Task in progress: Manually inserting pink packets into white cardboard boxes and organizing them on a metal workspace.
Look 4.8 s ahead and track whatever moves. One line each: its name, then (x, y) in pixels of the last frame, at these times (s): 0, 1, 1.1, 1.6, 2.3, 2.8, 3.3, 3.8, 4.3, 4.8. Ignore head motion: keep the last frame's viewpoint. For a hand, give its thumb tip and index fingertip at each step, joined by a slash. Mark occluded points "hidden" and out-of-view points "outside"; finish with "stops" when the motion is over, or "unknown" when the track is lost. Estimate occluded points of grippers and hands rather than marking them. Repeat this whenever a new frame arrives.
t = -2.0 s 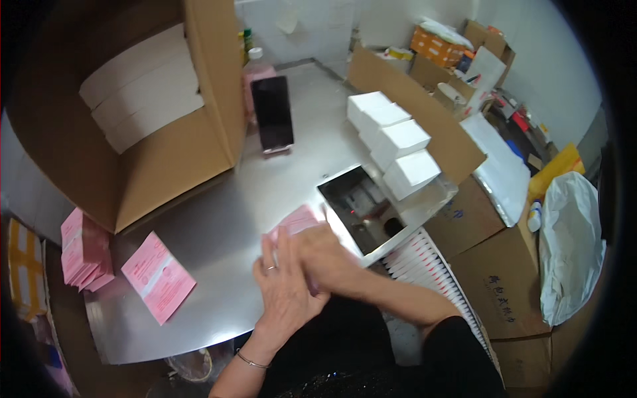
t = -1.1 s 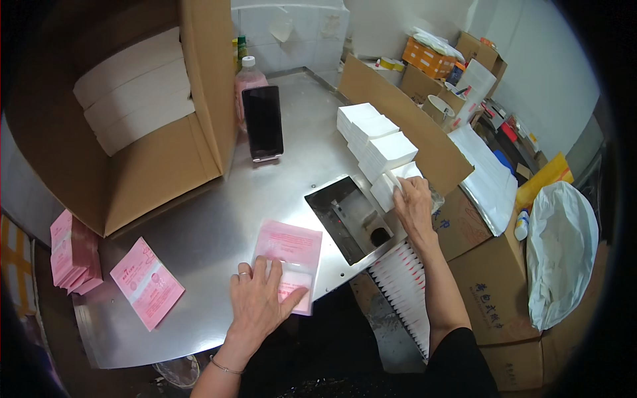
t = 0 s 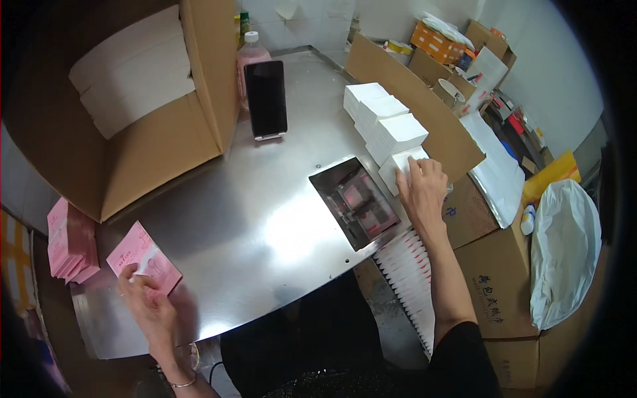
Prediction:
pink printed packet: (144, 261) (294, 228) (279, 247) (291, 248) (290, 207) (368, 212) (368, 212) hidden hidden hidden
pink printed packet: hidden hidden hidden hidden hidden (145, 265) (309, 250) (288, 237) (295, 241) (304, 238)
folded white tissues: hidden hidden hidden hidden hidden hidden hidden hidden (407, 168) (300, 277)
left hand: (162, 293)/(158, 284) (304, 272)/(288, 237) (289, 274)/(278, 244) (304, 270)/(279, 244) (307, 278)/(289, 235) (151, 292)/(146, 276) (298, 280)/(304, 254) (301, 270)/(284, 237) (309, 268)/(287, 243) (294, 272)/(289, 239)
right hand: (398, 178)/(402, 170) (297, 267)/(289, 252) (319, 257)/(310, 241) (400, 174)/(404, 175) (291, 233)/(291, 228) (390, 181)/(394, 180) (400, 187)/(400, 169) (304, 254)/(298, 241) (398, 178)/(401, 182) (318, 285)/(306, 270)

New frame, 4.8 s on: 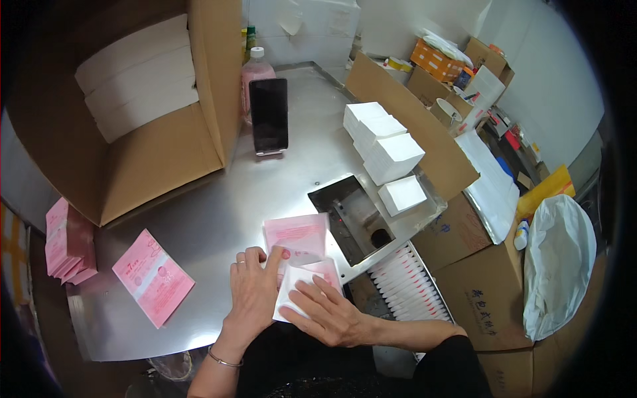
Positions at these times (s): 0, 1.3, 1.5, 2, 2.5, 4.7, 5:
pink printed packet: hidden (279, 265) (310, 269) (285, 265) (295, 250) hidden hidden
pink printed packet: hidden hidden hidden hidden hidden (305, 257) (291, 257)
folded white tissues: hidden (400, 189) (360, 203) (283, 259) hidden hidden hidden
left hand: (290, 285)/(285, 253) (281, 284)/(279, 275) (303, 293)/(299, 276) (291, 280)/(279, 248) (306, 280)/(288, 259) (297, 297)/(289, 270) (294, 281)/(284, 247)
right hand: (313, 299)/(301, 284) (400, 198)/(399, 191) (363, 231)/(357, 212) (337, 243)/(338, 231) (396, 200)/(397, 199) (317, 295)/(306, 281) (314, 265)/(311, 244)

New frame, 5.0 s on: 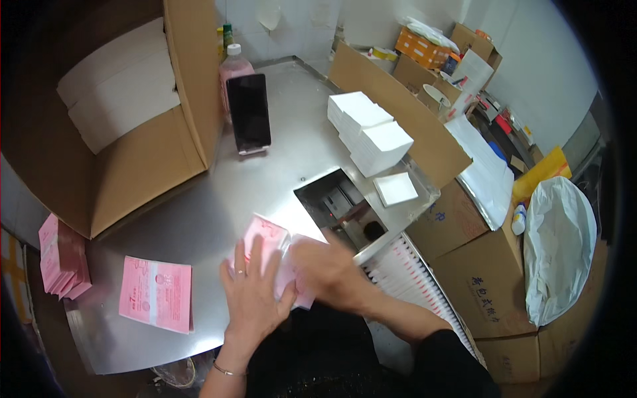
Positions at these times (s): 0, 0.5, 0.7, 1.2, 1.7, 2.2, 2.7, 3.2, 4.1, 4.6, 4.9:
pink printed packet: (280, 257) (283, 256) (298, 259) (314, 220) hidden hidden hidden hidden hidden hidden hidden
pink printed packet: hidden hidden hidden (156, 293) (171, 268) (171, 268) (200, 258) (280, 250) (277, 250) (285, 257) (281, 259)
thin stack of pink packets: (156, 294) (156, 294) (156, 294) (156, 294) (170, 267) (171, 267) (163, 273) stops
tall stack of white tissues: (382, 147) (382, 147) (382, 147) (382, 147) (382, 147) (382, 147) (382, 147) (382, 147) (377, 172) (382, 176) (382, 176)
short stack of white tissues: (395, 189) (395, 189) (395, 189) (395, 189) (374, 196) hidden hidden hidden hidden hidden hidden
folded white tissues: hidden (393, 182) (380, 189) hidden hidden hidden hidden hidden hidden hidden hidden
folded white tissues: hidden hidden hidden hidden hidden hidden (387, 135) (285, 285) (283, 259) hidden hidden
left hand: (285, 281)/(271, 247) (291, 280)/(275, 258) (299, 291)/(296, 265) (253, 297)/(252, 264) (178, 299)/(171, 261) (171, 289)/(171, 282) (212, 293)/(210, 279) (278, 296)/(263, 260) (302, 276)/(279, 250) (301, 288)/(268, 260) (288, 282)/(267, 257)
right hand: (304, 264)/(299, 242) (385, 196)/(387, 186) (384, 206)/(383, 186) (313, 214)/(315, 209) (370, 209)/(377, 204) (375, 140)/(379, 139) (375, 149)/(379, 148) (300, 306)/(284, 297) (378, 185)/(390, 163) (389, 172)/(388, 173) (396, 179)/(393, 158)

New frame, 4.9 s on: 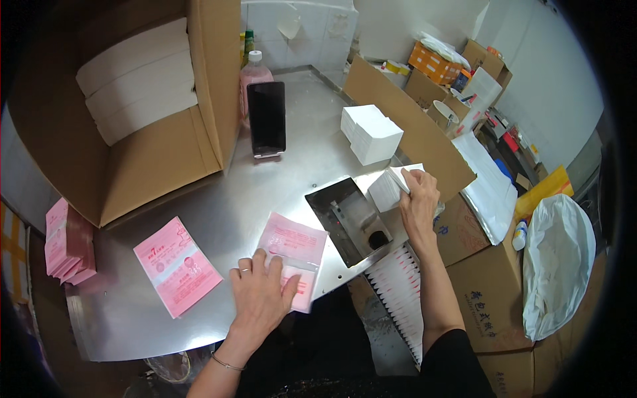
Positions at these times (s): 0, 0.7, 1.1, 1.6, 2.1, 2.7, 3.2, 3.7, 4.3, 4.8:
pink printed packet: (291, 261) (341, 216) (361, 232) hidden hidden hidden hidden hidden hidden hidden
pink printed packet: hidden hidden (180, 263) (310, 266) (287, 263) (297, 259) (300, 260) (299, 221) (358, 225) hidden
pink printed packet: hidden hidden hidden hidden hidden hidden hidden hidden (178, 261) (287, 262)
folded white tissues: hidden hidden (409, 179) (389, 187) hidden hidden hidden hidden hidden hidden
left hand: (295, 283)/(277, 258) (270, 305)/(275, 288) (179, 289)/(177, 277) (299, 294)/(303, 278) (293, 287)/(281, 256) (303, 283)/(287, 266) (301, 283)/(291, 266) (295, 293)/(295, 251) (175, 290)/(173, 279) (276, 294)/(284, 280)
right hand: (405, 192)/(403, 172) (338, 226)/(340, 224) (397, 187)/(401, 189) (393, 199)/(392, 180) (325, 256)/(321, 240) (399, 189)/(399, 190) (402, 192)/(403, 178) (295, 245)/(293, 232) (390, 190)/(396, 185) (397, 187)/(397, 188)

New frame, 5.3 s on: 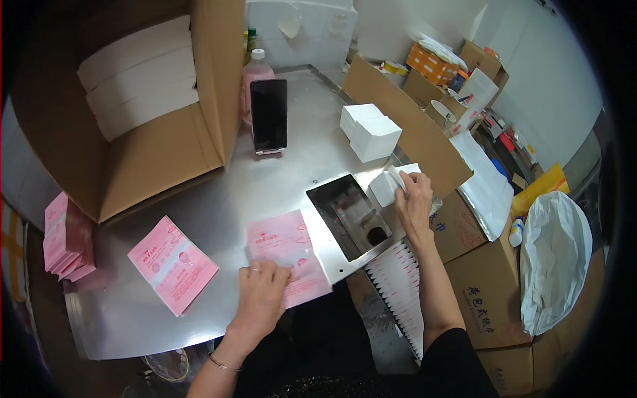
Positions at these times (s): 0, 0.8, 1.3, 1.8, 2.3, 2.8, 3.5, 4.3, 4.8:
pink printed packet: (289, 259) (278, 259) (290, 257) (299, 222) (359, 222) hidden hidden hidden hidden
pink printed packet: hidden hidden hidden hidden (173, 255) (292, 257) (287, 254) (299, 220) (359, 222)
folded white tissues: (402, 176) (274, 252) hidden hidden hidden hidden hidden hidden hidden
folded white tissues: hidden hidden hidden hidden (402, 177) (310, 246) (281, 258) hidden hidden
left hand: (283, 287)/(290, 273) (294, 281)/(278, 250) (295, 281)/(287, 263) (281, 286)/(281, 248) (174, 286)/(170, 273) (300, 292)/(297, 263) (302, 279)/(283, 250) (295, 289)/(292, 243) (187, 290)/(183, 276)
right hand: (401, 189)/(399, 176) (381, 196)/(385, 185) (397, 194)/(395, 179) (306, 232)/(303, 223) (385, 190)/(391, 185) (338, 261)/(331, 241) (389, 193)/(393, 192) (303, 240)/(301, 227) (389, 203)/(394, 199)

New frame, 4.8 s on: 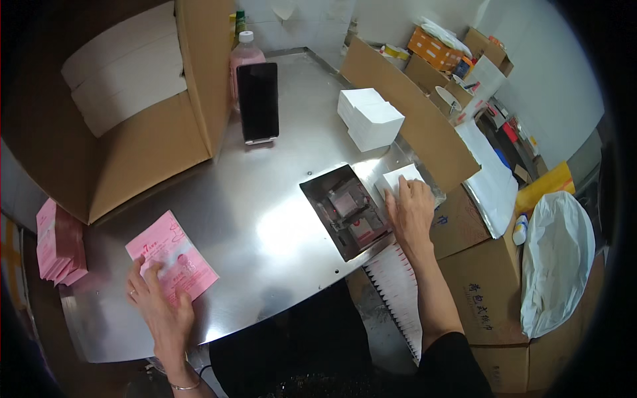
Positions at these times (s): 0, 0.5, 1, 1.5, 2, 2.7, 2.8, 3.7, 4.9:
pink printed packet: (172, 260) (278, 255) (297, 248) (291, 246) (309, 262) (336, 226) hidden hidden hidden
pink printed packet: hidden hidden hidden hidden hidden hidden (159, 259) (283, 232) (291, 253)
folded white tissues: hidden (407, 179) (292, 279) hidden hidden hidden hidden hidden hidden
folded white tissues: hidden hidden hidden (404, 179) (354, 204) hidden hidden hidden hidden
left hand: (179, 292)/(174, 279) (272, 282)/(275, 271) (299, 292)/(286, 252) (295, 277)/(285, 245) (301, 287)/(294, 259) (208, 292)/(208, 287) (169, 285)/(166, 275) (306, 285)/(287, 244) (286, 293)/(280, 261)
right hand: (388, 196)/(394, 192) (401, 188)/(402, 194) (302, 292)/(291, 275) (387, 193)/(395, 186) (364, 230)/(360, 214) (356, 214)/(355, 206) (381, 200)/(385, 193) (285, 260)/(281, 242) (312, 302)/(299, 283)

